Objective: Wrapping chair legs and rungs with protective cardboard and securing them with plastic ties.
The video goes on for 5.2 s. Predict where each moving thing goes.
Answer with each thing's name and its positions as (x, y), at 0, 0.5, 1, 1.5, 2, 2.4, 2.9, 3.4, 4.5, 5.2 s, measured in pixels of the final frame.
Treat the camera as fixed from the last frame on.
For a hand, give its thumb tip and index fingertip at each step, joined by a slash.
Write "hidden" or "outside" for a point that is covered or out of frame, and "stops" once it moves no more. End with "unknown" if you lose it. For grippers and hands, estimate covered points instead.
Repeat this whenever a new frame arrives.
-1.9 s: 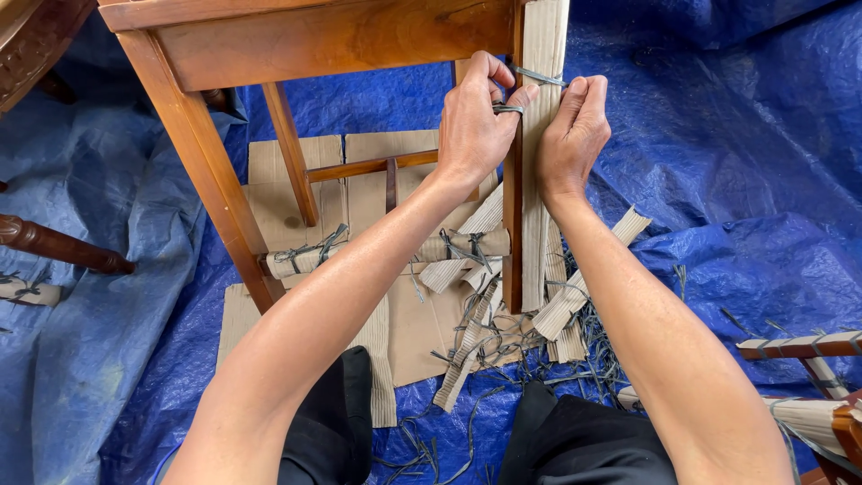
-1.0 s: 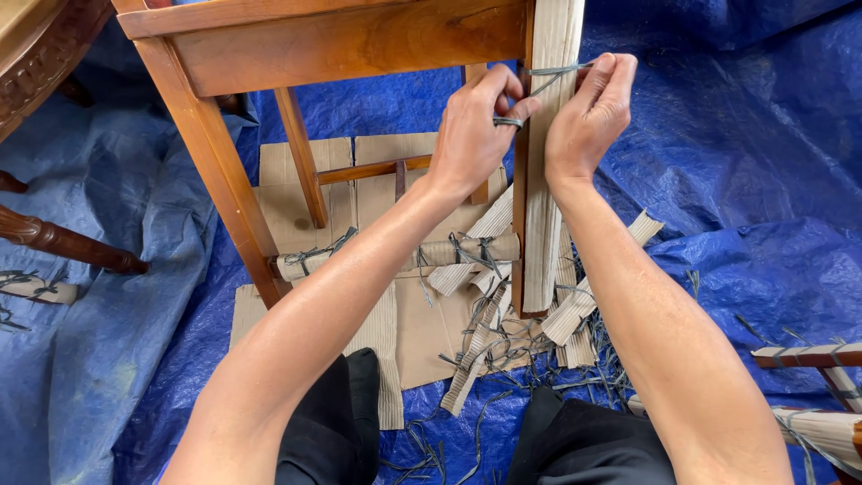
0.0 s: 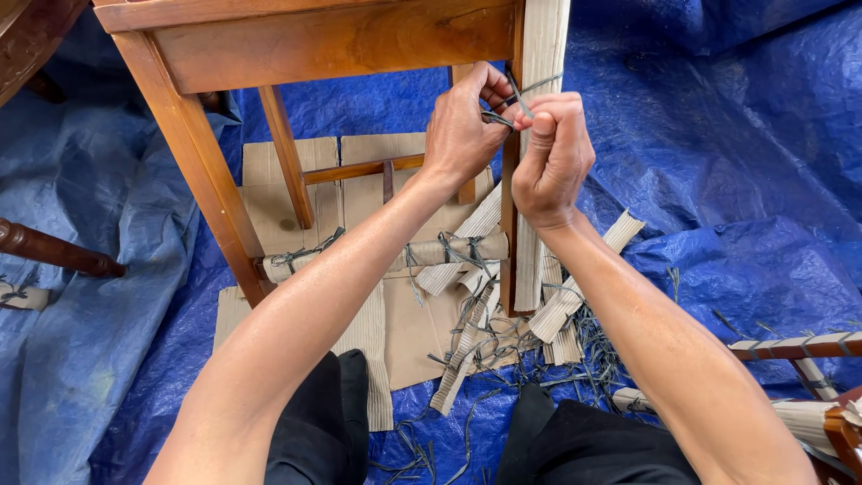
grey-green plastic tie: (523, 94) (534, 86) (532, 97) (531, 117) (535, 115) (543, 96) (547, 93) (531, 96) (534, 95) (538, 99)
left hand: (525, 112)/(506, 100) (502, 106)/(494, 109) (497, 114)/(506, 96) (510, 127)/(516, 139) (504, 140)/(504, 141) (516, 131)/(515, 99) (527, 100)/(521, 97) (505, 122)/(491, 132) (510, 107)/(495, 111) (497, 113)/(499, 99)
right hand: (539, 109)/(529, 121) (604, 86)/(586, 98) (575, 84)/(556, 104) (566, 97)/(553, 122) (579, 81)/(577, 111) (587, 64)/(581, 92) (590, 67)/(576, 91) (564, 91)/(548, 102) (558, 82)/(561, 85) (575, 91)/(561, 85)

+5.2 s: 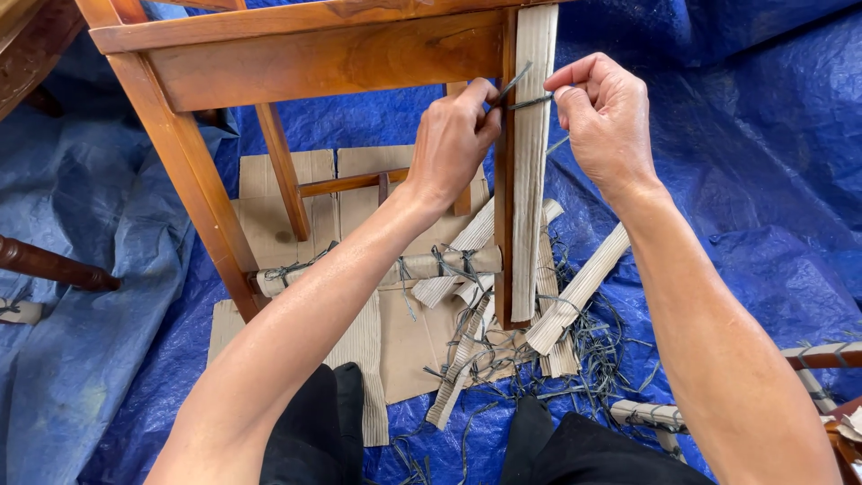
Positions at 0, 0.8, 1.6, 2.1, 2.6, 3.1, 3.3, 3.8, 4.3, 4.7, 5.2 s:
grey-green plastic tie: (529, 102) (526, 88) (525, 84) (543, 99) (547, 90) (538, 97) (538, 100) (539, 92) (541, 95) (529, 95) (536, 93)
left hand: (490, 116)/(491, 103) (500, 100)/(503, 88) (529, 90)/(531, 57) (568, 101)/(551, 105) (543, 96)/(537, 93) (524, 84)/(541, 71) (519, 99)/(548, 86) (514, 85)/(512, 87) (534, 62)/(525, 80) (509, 57)/(496, 72) (517, 60)/(502, 73)
right hand: (565, 95)/(551, 89) (578, 85)/(566, 77) (534, 89)/(533, 90) (522, 121)/(520, 104) (561, 85)/(539, 100) (560, 105)/(550, 93) (550, 95)/(553, 97) (559, 90)/(571, 95) (565, 98)/(574, 109) (569, 81)/(573, 96) (559, 104)/(551, 100)

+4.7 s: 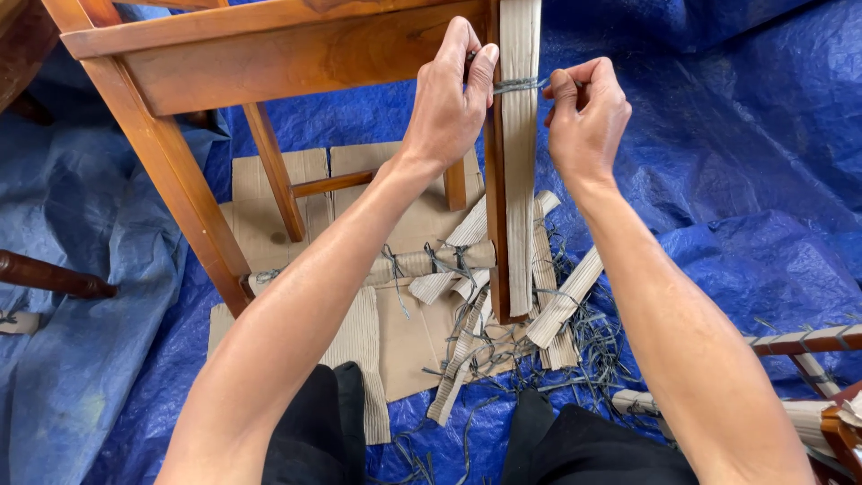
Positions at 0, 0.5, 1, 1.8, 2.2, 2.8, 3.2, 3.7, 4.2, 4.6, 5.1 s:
left hand: (493, 47)/(480, 63) (502, 49)/(487, 64) (553, 69)/(533, 80) (567, 83)/(554, 84) (515, 79)/(520, 74) (515, 93)/(512, 91) (513, 89)/(509, 89) (518, 101)/(506, 107) (521, 102)/(517, 103) (516, 109)/(511, 110) (510, 113)/(504, 112)
right hand: (557, 70)/(561, 85) (547, 94)/(539, 89) (538, 75)/(541, 83) (518, 89)/(520, 94) (534, 74)/(534, 72) (527, 75)/(544, 79) (527, 96)/(527, 88) (540, 93)/(533, 94) (534, 87)/(528, 103) (527, 81)/(527, 88) (550, 65)/(553, 78)

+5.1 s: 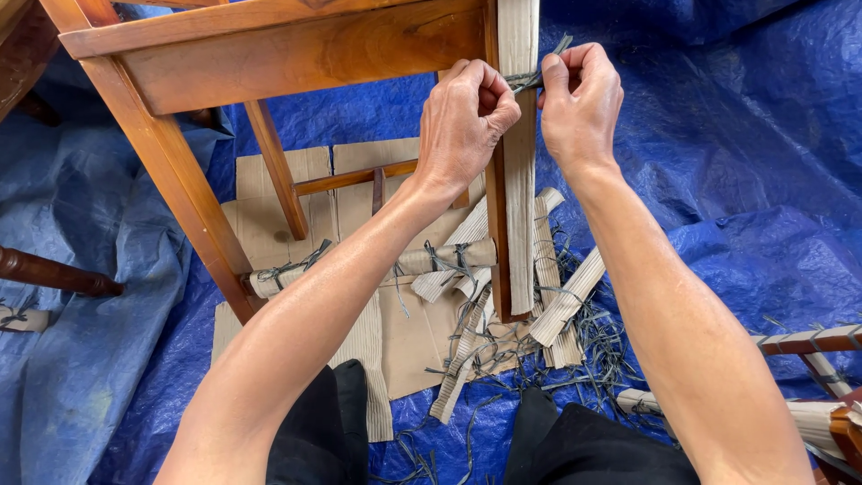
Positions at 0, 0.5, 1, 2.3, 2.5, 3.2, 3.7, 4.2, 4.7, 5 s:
grey-green plastic tie: hidden hidden hidden (474, 134) (477, 134) (546, 122) (559, 107) (538, 124) (536, 130) (525, 126)
left hand: (510, 108)/(504, 107) (492, 98)/(491, 93) (470, 261)/(468, 255) (476, 148)/(475, 120) (467, 140)/(467, 151) (454, 135)/(447, 145) (475, 140)/(459, 146) (495, 151)/(485, 153) (538, 136)/(524, 137) (549, 118)/(527, 121)
right hand: (551, 58)/(554, 71) (570, 178)/(572, 177) (564, 302)/(557, 299) (527, 117)/(512, 104) (533, 120)/(518, 110) (573, 112)/(548, 110) (559, 128)/(546, 122) (539, 127)/(536, 127) (523, 145)/(523, 143) (523, 136)/(515, 153)

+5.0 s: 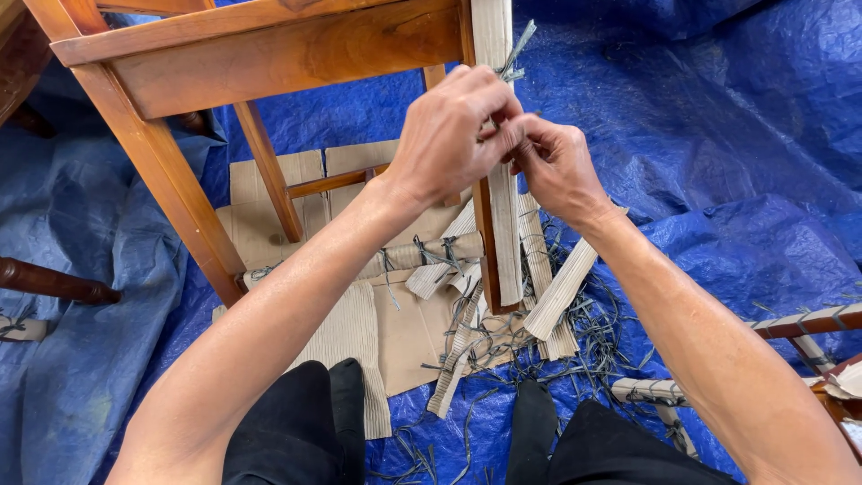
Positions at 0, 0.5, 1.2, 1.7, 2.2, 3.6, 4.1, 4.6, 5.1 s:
grey-green plastic tie: (506, 125) (521, 117) (512, 127) (515, 122) (507, 122) (507, 128) (521, 121) (516, 110) (513, 114)
left hand: (527, 116)/(507, 120) (511, 124)/(485, 139) (499, 124)/(488, 155) (511, 112)/(512, 123) (490, 106)/(482, 124) (492, 107)/(484, 124) (518, 133)/(507, 136) (512, 127)/(507, 130) (510, 130)/(505, 135)
right hand: (506, 136)/(499, 152) (524, 114)/(515, 126) (518, 129)/(516, 127) (523, 123)/(521, 127) (535, 131)/(535, 126) (535, 123)/(538, 128) (522, 103)/(529, 106) (510, 128)/(518, 124) (514, 125)/(521, 126)

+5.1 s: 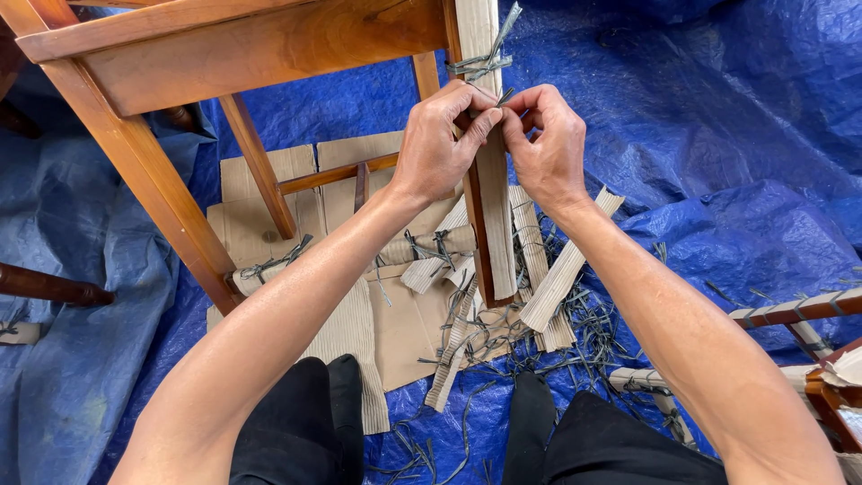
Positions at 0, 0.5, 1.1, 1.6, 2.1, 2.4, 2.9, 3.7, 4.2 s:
grey-green plastic tie: (501, 102) (507, 94) (499, 115) (528, 89) (508, 103) (509, 106) (504, 107) (504, 115) (494, 122)
left hand: (498, 118)/(493, 123) (506, 106)/(500, 109) (494, 106)/(483, 112) (542, 91)/(538, 88) (492, 107)/(497, 99) (493, 113)/(491, 112) (492, 109)/(488, 108) (507, 125)/(493, 132) (491, 135)/(483, 136)
right hand: (503, 113)/(510, 115) (505, 101)/(514, 98) (527, 102)/(526, 99) (503, 126)/(499, 120) (511, 100)/(516, 96) (512, 101)/(523, 94) (506, 120)/(505, 111) (519, 113)/(508, 121) (496, 112)/(500, 119)

